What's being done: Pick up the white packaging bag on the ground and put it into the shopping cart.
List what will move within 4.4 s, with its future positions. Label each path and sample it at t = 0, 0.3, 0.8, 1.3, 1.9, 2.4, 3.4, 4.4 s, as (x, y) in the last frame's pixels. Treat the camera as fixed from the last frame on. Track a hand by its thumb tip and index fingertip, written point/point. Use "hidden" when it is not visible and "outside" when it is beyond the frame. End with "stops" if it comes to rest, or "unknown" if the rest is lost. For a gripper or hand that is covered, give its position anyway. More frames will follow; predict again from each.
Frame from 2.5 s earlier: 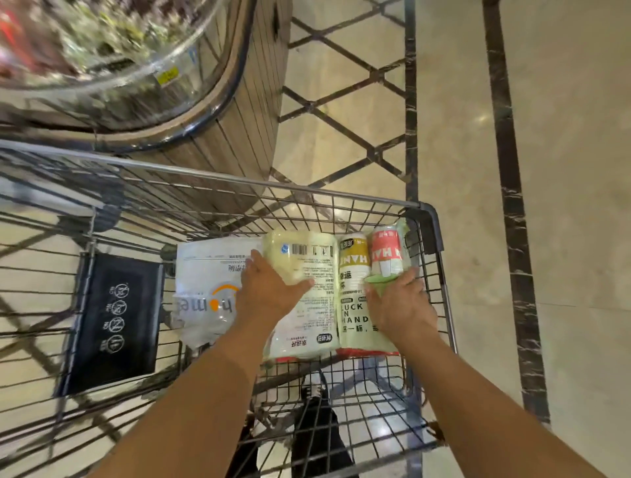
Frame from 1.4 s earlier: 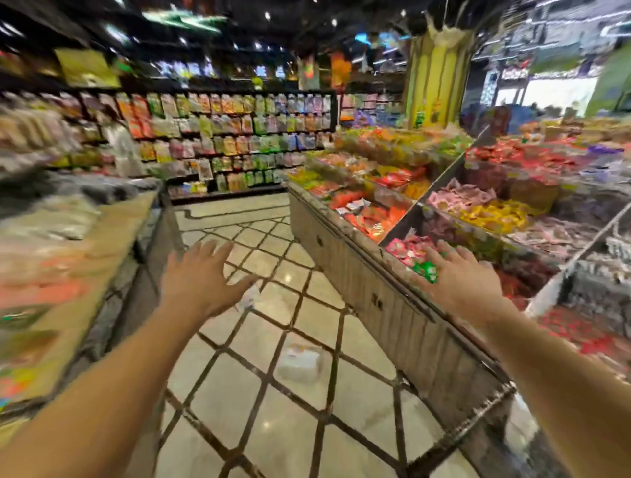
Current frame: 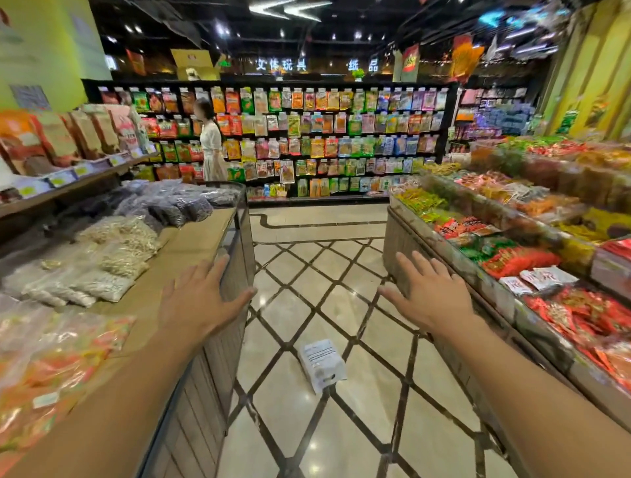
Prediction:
white tohome bag of plastic bowls: (321, 365) (321, 365) (321, 365) (321, 365) (321, 365) (319, 366) (321, 366) (381, 276)
left hand: (255, 284)/(224, 252) (275, 244)/(252, 224) (306, 246)/(289, 234) (308, 266)/(297, 260) (312, 331)/(302, 328) (312, 347)/(295, 348) (314, 347)/(305, 355) (372, 240)/(366, 252)
right hand: (379, 282)/(398, 248) (358, 247)/(374, 225) (348, 241)/(358, 229) (337, 261)/(346, 253) (327, 324)/(336, 319) (324, 342)/(335, 335) (326, 342)/(333, 349) (389, 250)/(400, 262)

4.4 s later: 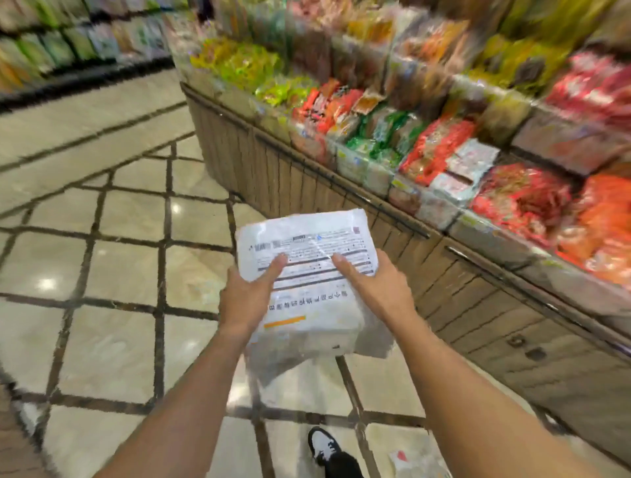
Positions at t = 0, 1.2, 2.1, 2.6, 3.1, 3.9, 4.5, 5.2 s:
white tohome bag of plastic bowls: (311, 289) hidden hidden hidden hidden outside hidden hidden

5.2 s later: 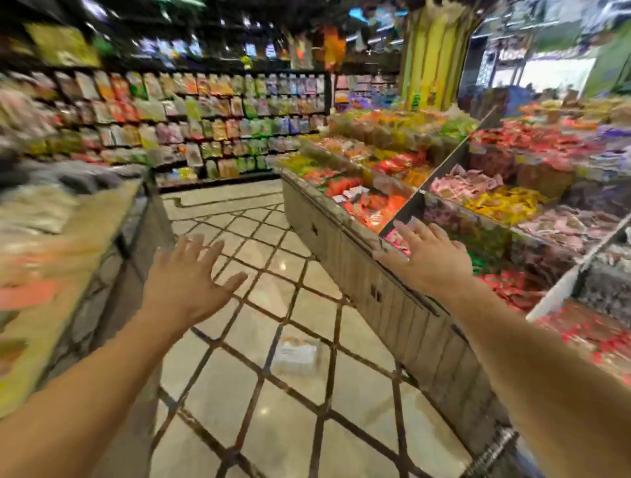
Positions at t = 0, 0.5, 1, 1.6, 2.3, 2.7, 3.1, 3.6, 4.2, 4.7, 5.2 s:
white tohome bag of plastic bowls: (297, 355) (297, 355) (297, 355) (297, 355) (297, 355) (296, 355) (297, 353) (309, 311) (369, 212) (441, 217) outside
left hand: (247, 269)/(221, 235) (145, 238)/(122, 215) (211, 214)/(195, 201) (255, 237)/(247, 232) (288, 330)/(280, 334) (291, 337)/(281, 345) (291, 339)/(286, 342) (302, 292)/(298, 296) (359, 194)/(362, 199) (428, 179)/(440, 190) outside
right hand: (372, 247)/(395, 216) (249, 216)/(269, 192) (263, 207)/(279, 195) (282, 236)/(295, 229) (299, 330)/(310, 325) (302, 345)/(319, 344) (304, 340)/(311, 344) (320, 298)/(328, 304) (378, 196)/(391, 206) (440, 184)/(471, 212) outside

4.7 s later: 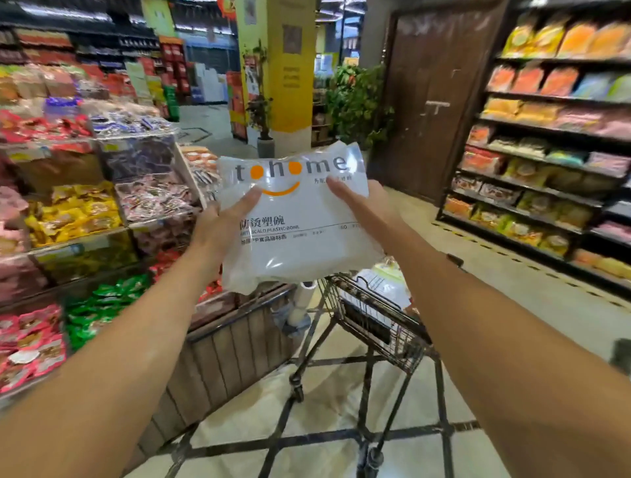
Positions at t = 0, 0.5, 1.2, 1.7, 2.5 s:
white tohome bag of plastic bowls: (296, 217) (490, 201) (472, 196) (403, 240) (375, 275)
left hand: (261, 189)/(256, 197) (483, 176)/(463, 186) (465, 179)/(449, 191) (397, 227)/(380, 245) (367, 264)/(359, 280)
right hand: (327, 178)/(331, 189) (538, 171)/(525, 176) (498, 174)/(493, 183) (417, 216)/(414, 224) (377, 250)/(376, 258)

